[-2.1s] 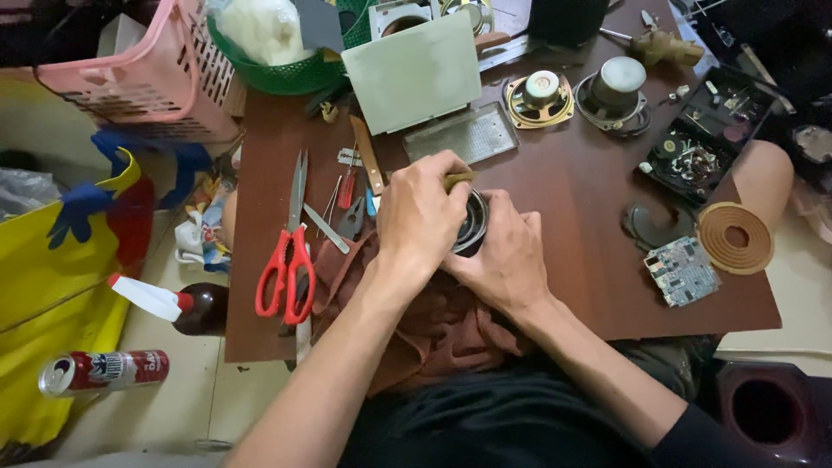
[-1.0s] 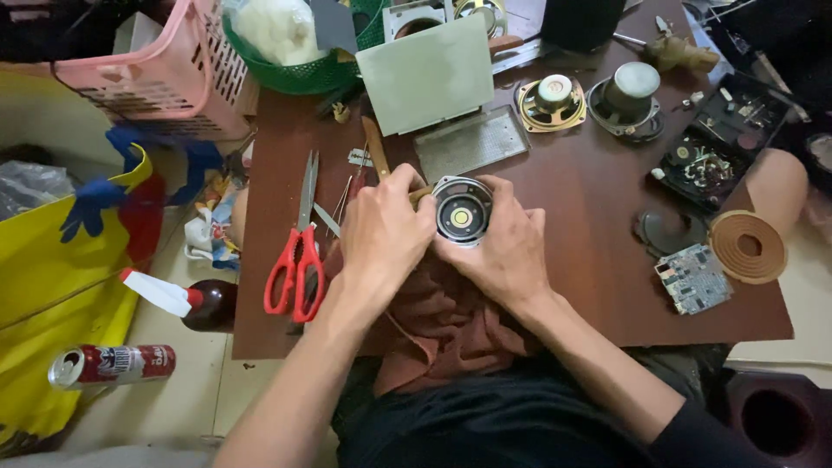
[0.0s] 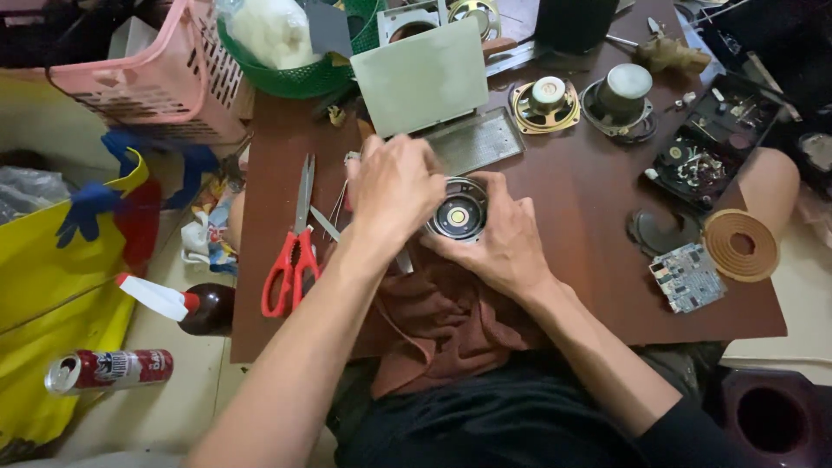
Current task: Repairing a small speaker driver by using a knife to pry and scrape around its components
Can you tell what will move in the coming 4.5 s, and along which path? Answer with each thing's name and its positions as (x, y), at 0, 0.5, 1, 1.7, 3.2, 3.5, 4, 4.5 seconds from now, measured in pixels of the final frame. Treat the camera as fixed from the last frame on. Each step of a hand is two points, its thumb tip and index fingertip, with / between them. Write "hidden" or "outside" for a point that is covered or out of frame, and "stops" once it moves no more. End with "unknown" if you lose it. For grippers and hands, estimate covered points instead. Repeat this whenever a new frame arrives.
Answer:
small speaker driver with silver frame: (456, 211) (457, 209) (458, 206) (452, 209) (458, 212) (493, 210) stops
small yellow-backed sandpaper piece: (429, 174) (422, 180) (413, 193) (408, 194) (415, 206) (399, 226) (414, 229) (435, 166)
left hand: (436, 181)/(436, 180) (425, 192)/(422, 191) (423, 203)/(416, 200) (421, 199)/(415, 192) (420, 209)/(425, 209) (412, 230)/(420, 232) (418, 231)/(426, 227) (443, 187)/(444, 152)
right hand: (433, 242)/(472, 184) (436, 244)/(469, 182) (454, 256)/(477, 160) (428, 240)/(466, 183) (433, 248)/(475, 186) (453, 237)/(525, 171) (461, 249)/(518, 186) (615, 168)/(607, 163)

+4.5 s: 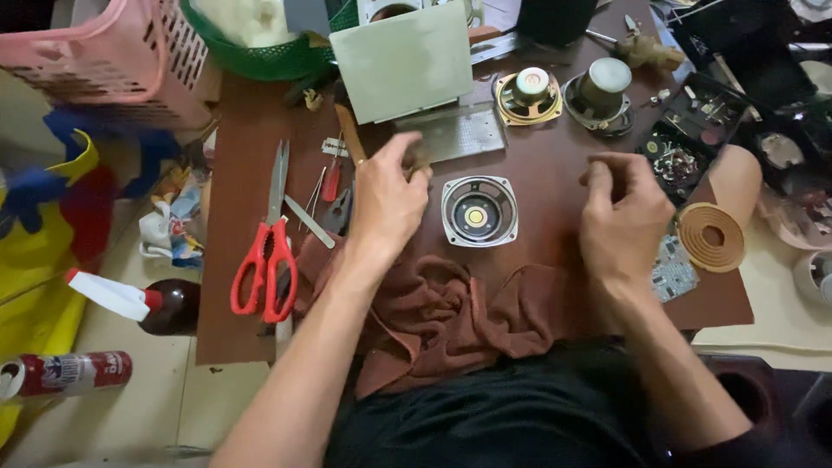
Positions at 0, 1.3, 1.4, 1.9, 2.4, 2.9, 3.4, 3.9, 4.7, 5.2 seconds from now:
small yellow-backed sandpaper piece: (417, 159) (451, 148) stops
left hand: (428, 180)/(429, 144) (392, 176)/(390, 175) (426, 181)/(426, 179) (494, 184)/(497, 175) (460, 195)/(456, 186) (464, 191)/(465, 180) (449, 202)/(445, 191) (443, 230)/(434, 229) (501, 198)/(504, 195) (389, 214)/(389, 210)
right hand: (600, 163)/(592, 158) (443, 247)/(509, 171) (440, 249)/(506, 171) (453, 246)/(502, 176) (458, 244)/(502, 180) (464, 245)/(500, 176) (459, 243)/(498, 175) (461, 251)/(503, 173) (449, 244)/(504, 178) (435, 243)/(512, 163)

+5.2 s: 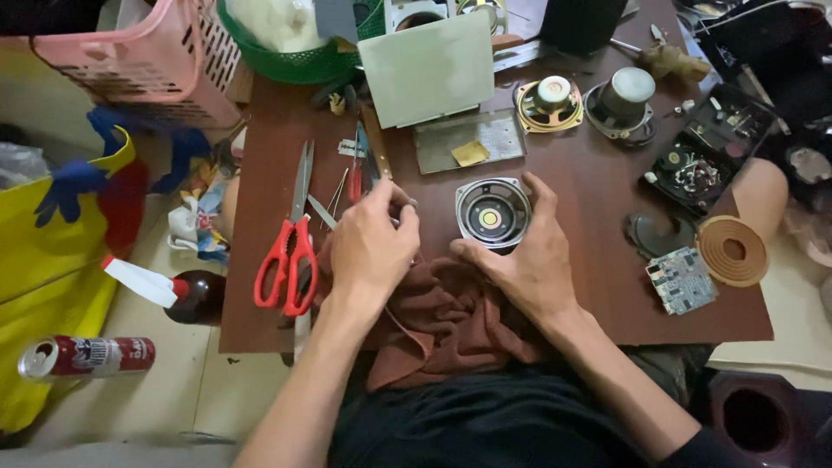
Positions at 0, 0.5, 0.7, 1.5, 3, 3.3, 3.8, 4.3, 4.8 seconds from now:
wooden-handled knife: (381, 156) (381, 156) (381, 156) (304, 189) (500, 289) (503, 286) (489, 275) (399, 163) (391, 167)
left hand: (408, 214)/(408, 211) (402, 221)/(368, 199) (399, 227)/(370, 204) (386, 195)/(377, 188) (494, 230)/(505, 207) (497, 237)/(508, 217) (504, 215)/(506, 212) (485, 186)/(488, 189) (461, 182)/(457, 179)
right hand: (453, 245)/(531, 168) (451, 243)/(519, 170) (472, 231)/(519, 169) (463, 248)/(532, 198) (493, 242)/(509, 202) (493, 241)/(508, 200) (480, 254)/(511, 201) (470, 251)/(517, 185) (464, 236)/(520, 169)

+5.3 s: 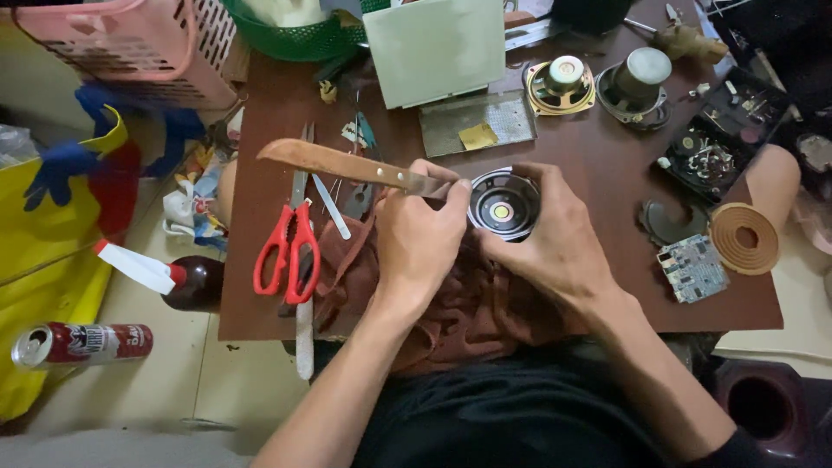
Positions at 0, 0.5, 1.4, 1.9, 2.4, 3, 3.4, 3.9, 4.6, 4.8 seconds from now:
wooden-handled knife: (374, 173) (386, 175) (447, 159) (448, 271) (443, 296) (432, 266) (488, 277) (475, 270) (478, 274) (470, 260)
left hand: (462, 186)/(456, 181) (467, 181)/(460, 176) (482, 178)/(476, 181) (466, 220)/(468, 206) (469, 213)/(470, 210) (474, 218)/(469, 217) (477, 222)/(471, 219) (467, 227)/(463, 222) (463, 233)/(464, 222) (450, 234)/(459, 224)
right hand: (476, 235)/(515, 166) (470, 221)/(509, 168) (478, 209)/(505, 178) (470, 227)/(522, 153) (479, 217)/(524, 168) (478, 234)/(515, 157) (479, 224)/(516, 178) (472, 225)/(508, 212) (466, 237)/(502, 219) (461, 238)/(501, 220)

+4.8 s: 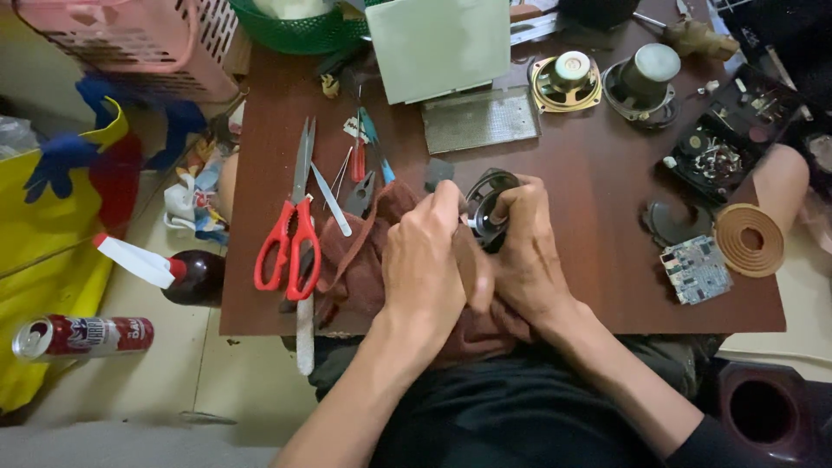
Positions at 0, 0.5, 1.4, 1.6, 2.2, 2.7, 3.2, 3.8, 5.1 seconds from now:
wooden-handled knife: (471, 257) (467, 275) (465, 286) (477, 274) (398, 221) (385, 188) (448, 182) (436, 167) (448, 218)
left hand: (451, 231)/(460, 221) (466, 221)/(465, 214) (447, 237)/(461, 219) (446, 240)/(458, 220) (433, 221)/(435, 219) (453, 189)/(449, 186) (464, 189)/(449, 205) (471, 179)/(473, 180) (466, 198)/(464, 194)
right hand: (462, 235)/(502, 217) (466, 230)/(503, 214) (476, 233)/(514, 207) (473, 237)/(514, 207) (470, 230)/(518, 201) (463, 219)/(523, 189) (488, 227)/(520, 200) (484, 225)/(519, 196) (477, 225)/(507, 196)

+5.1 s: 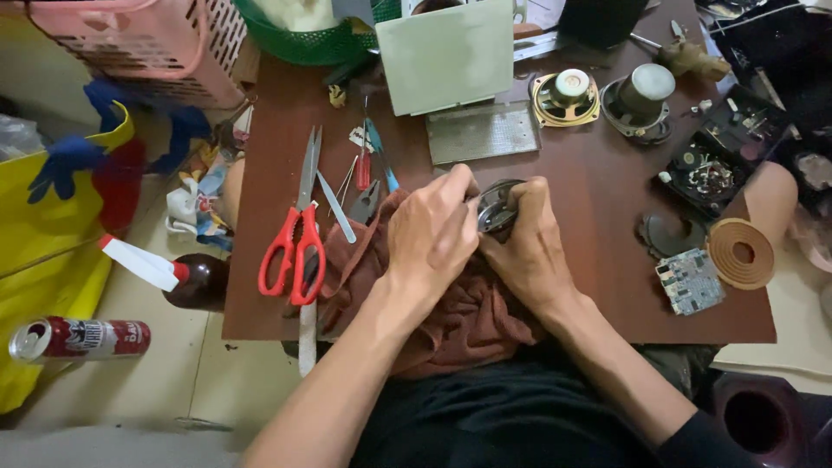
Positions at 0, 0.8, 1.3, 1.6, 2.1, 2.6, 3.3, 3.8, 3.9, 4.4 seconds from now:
wooden-handled knife: (452, 227) (448, 261) (451, 245) (449, 243) (444, 232) (452, 206) (374, 124) (402, 103) (408, 102) (431, 86)
left hand: (471, 208)/(468, 204) (445, 221)/(463, 213) (439, 233)/(463, 210) (453, 220)/(471, 199) (473, 206)/(467, 200) (475, 202)/(475, 200) (444, 194)/(450, 193) (452, 179)/(452, 173) (456, 173)/(454, 167) (457, 174)/(458, 168)
right hand: (480, 235)/(510, 207) (478, 235)/(509, 211) (480, 236)/(512, 207) (481, 236)/(513, 205) (481, 237)/(514, 210) (483, 237)/(514, 203) (488, 237)/(510, 182) (485, 236)/(505, 181) (486, 238)/(505, 181) (477, 235)/(503, 189)

